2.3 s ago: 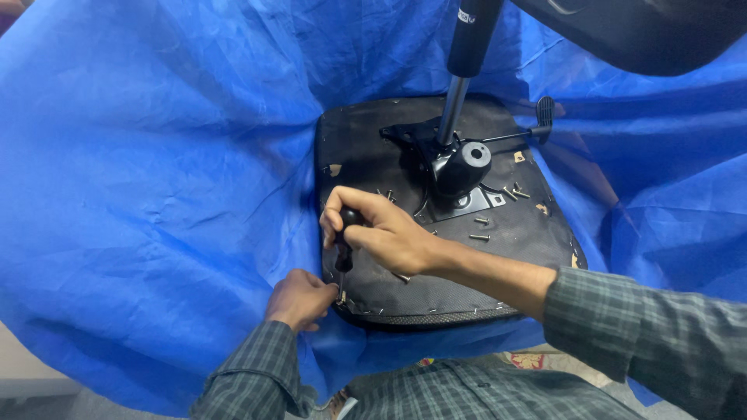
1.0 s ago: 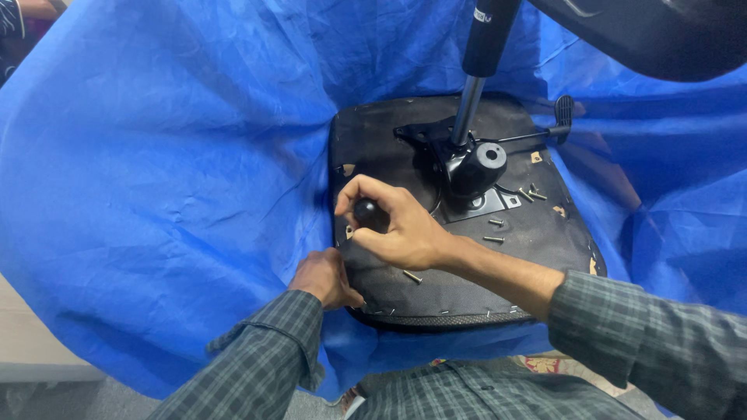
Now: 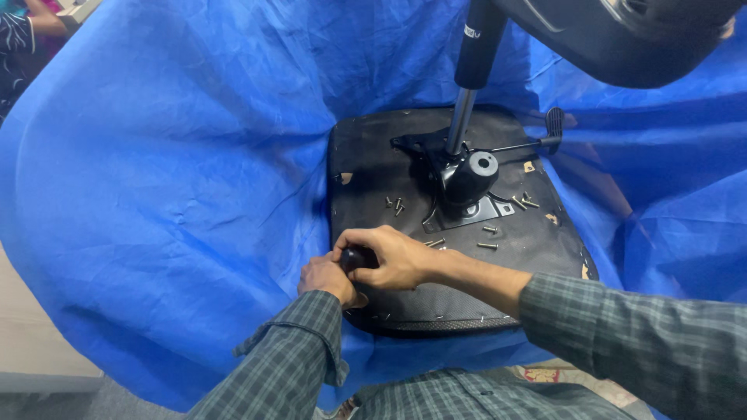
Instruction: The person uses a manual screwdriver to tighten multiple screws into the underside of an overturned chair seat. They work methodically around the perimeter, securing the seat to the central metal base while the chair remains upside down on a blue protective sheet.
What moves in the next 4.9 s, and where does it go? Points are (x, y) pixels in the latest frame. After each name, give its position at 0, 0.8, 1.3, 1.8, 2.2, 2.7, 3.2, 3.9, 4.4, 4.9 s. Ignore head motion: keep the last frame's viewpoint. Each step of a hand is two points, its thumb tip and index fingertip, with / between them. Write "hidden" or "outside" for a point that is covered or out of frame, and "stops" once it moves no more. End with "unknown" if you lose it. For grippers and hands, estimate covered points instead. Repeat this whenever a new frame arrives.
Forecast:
black-handled screwdriver: (354, 261) (364, 275) (367, 217) (358, 242) (370, 236) (371, 230) (355, 257) (351, 259) (349, 259) (341, 259)
small metal screw: hidden hidden (350, 300) (348, 303) (353, 278) (352, 285) (350, 301) stops
left hand: (364, 302)/(343, 266) (355, 289)/(336, 296) (344, 311)/(346, 297) (345, 307)/(345, 300) (360, 285)/(351, 276) (353, 290)/(353, 272) (343, 312)/(343, 298) (344, 310)/(342, 302) (354, 314)/(343, 282) (352, 315)/(342, 290)
right hand: (354, 277)/(336, 255) (373, 286)/(355, 271) (344, 218)/(341, 184) (350, 236)/(348, 201) (364, 225)/(364, 191) (367, 218)/(367, 187) (347, 253)/(342, 223) (343, 260)/(334, 229) (339, 267)/(328, 230) (337, 268)/(310, 224)

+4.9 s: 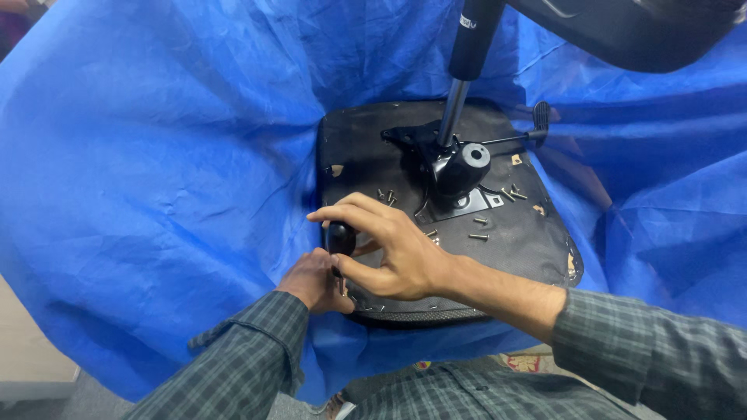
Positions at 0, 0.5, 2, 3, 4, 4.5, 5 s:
left hand: (347, 310)/(336, 285) (336, 322)/(332, 297) (347, 320)/(338, 303) (349, 319)/(341, 295) (345, 318)/(336, 302) stops
right hand: (337, 261)/(310, 216) (339, 248)/(313, 206) (324, 287)/(298, 248) (343, 278)/(317, 249) (334, 274)/(318, 244) (334, 272)/(322, 240) (347, 262)/(322, 230)

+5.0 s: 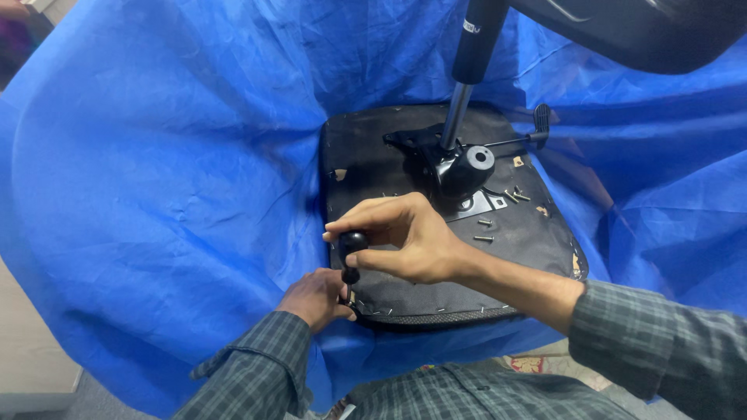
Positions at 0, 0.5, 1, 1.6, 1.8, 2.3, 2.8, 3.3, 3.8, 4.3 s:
black-handled screwdriver: (351, 261) (350, 260) (347, 260) (347, 254) (343, 256) (338, 258) (338, 260) (334, 260) (335, 256) (336, 254)
left hand: (351, 319)/(344, 304) (349, 315)/(342, 300) (354, 313)/(342, 292) (355, 309)/(346, 295) (356, 302)/(347, 285) (359, 299)/(346, 291) (353, 314)/(341, 308) (346, 316)/(340, 299) (351, 314)/(339, 295) (354, 307)/(344, 292)
right hand: (355, 263)/(330, 232) (344, 271)/(330, 229) (337, 268)/(328, 225) (346, 257)/(329, 209) (342, 268)/(323, 222) (341, 262)/(313, 231) (332, 270)/(306, 233) (328, 263)/(309, 224) (336, 260)/(317, 207) (327, 257)/(310, 213)

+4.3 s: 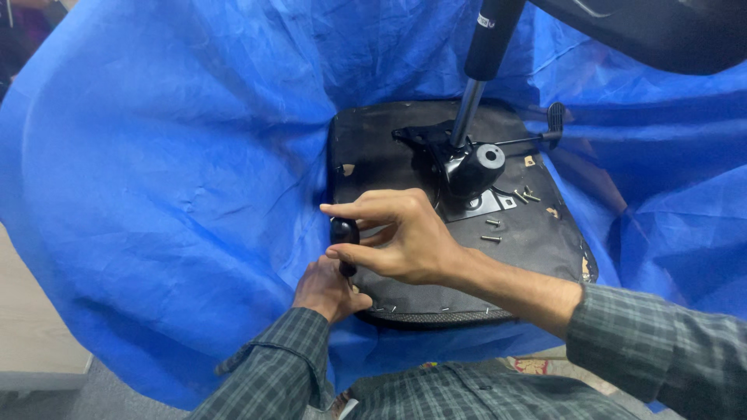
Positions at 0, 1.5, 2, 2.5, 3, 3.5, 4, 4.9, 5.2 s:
left hand: (360, 303)/(351, 287) (351, 315)/(349, 298) (350, 315)/(348, 299) (356, 311)/(346, 292) (346, 311)/(345, 293) (355, 316)/(355, 295) stops
right hand: (337, 251)/(321, 207) (341, 254)/(315, 217) (337, 257)/(317, 220) (343, 264)/(307, 246) (339, 262)/(319, 230) (334, 262)/(318, 226) (339, 258)/(326, 222) (339, 259)/(322, 229) (335, 270)/(316, 230)

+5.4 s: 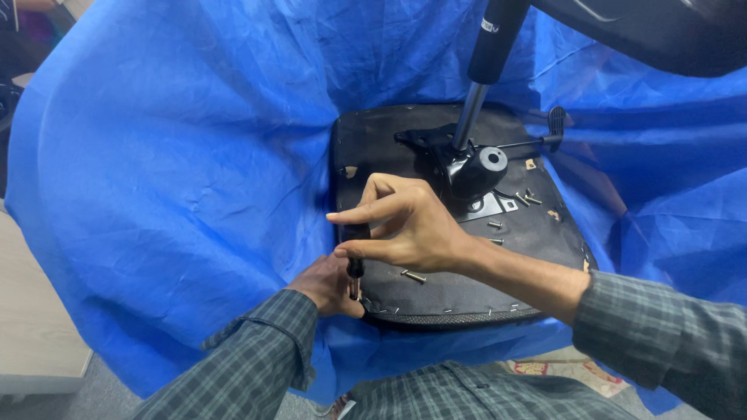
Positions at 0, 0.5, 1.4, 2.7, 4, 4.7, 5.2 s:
right hand: (344, 255)/(332, 217) (359, 261)/(342, 250) (341, 256)/(324, 224) (354, 258)/(334, 223) (348, 259)/(334, 225) (354, 253)/(339, 211) (356, 256)/(345, 223)

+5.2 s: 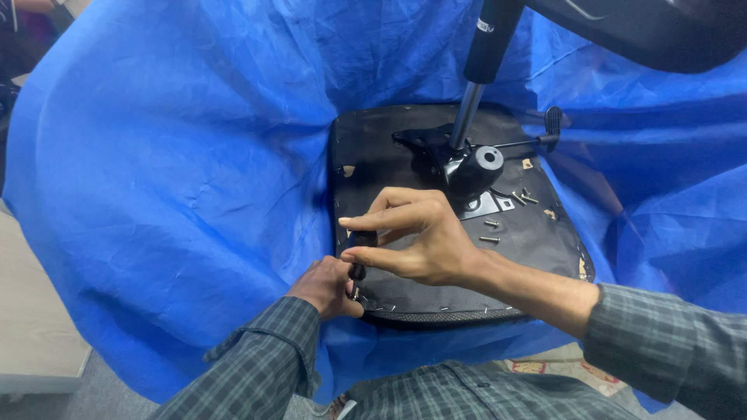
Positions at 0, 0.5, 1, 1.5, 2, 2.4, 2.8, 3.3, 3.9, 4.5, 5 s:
black-handled screwdriver: (360, 257) (369, 254) (358, 264) (424, 196) (522, 190) (526, 184) (501, 180) (539, 178) (522, 130) (530, 123) (535, 128)
left hand: (356, 314)/(349, 296) (357, 315)/(344, 296) (365, 309)/(362, 273) (366, 293)/(354, 279) (412, 217)/(413, 199) (411, 224)/(409, 219) (442, 217)/(442, 198) (433, 222)/(430, 208) (432, 227)/(425, 214) (438, 215)/(433, 210) (429, 221)/(429, 213)
right hand: (355, 257)/(344, 225) (370, 254)/(344, 230) (360, 285)/(319, 261) (434, 159)/(425, 149) (545, 120)/(551, 129) (521, 141)/(528, 135) (501, 144)/(508, 137) (477, 136)/(509, 103) (481, 71)/(500, 61) (482, 54)/(502, 50) (477, 55)/(493, 55)

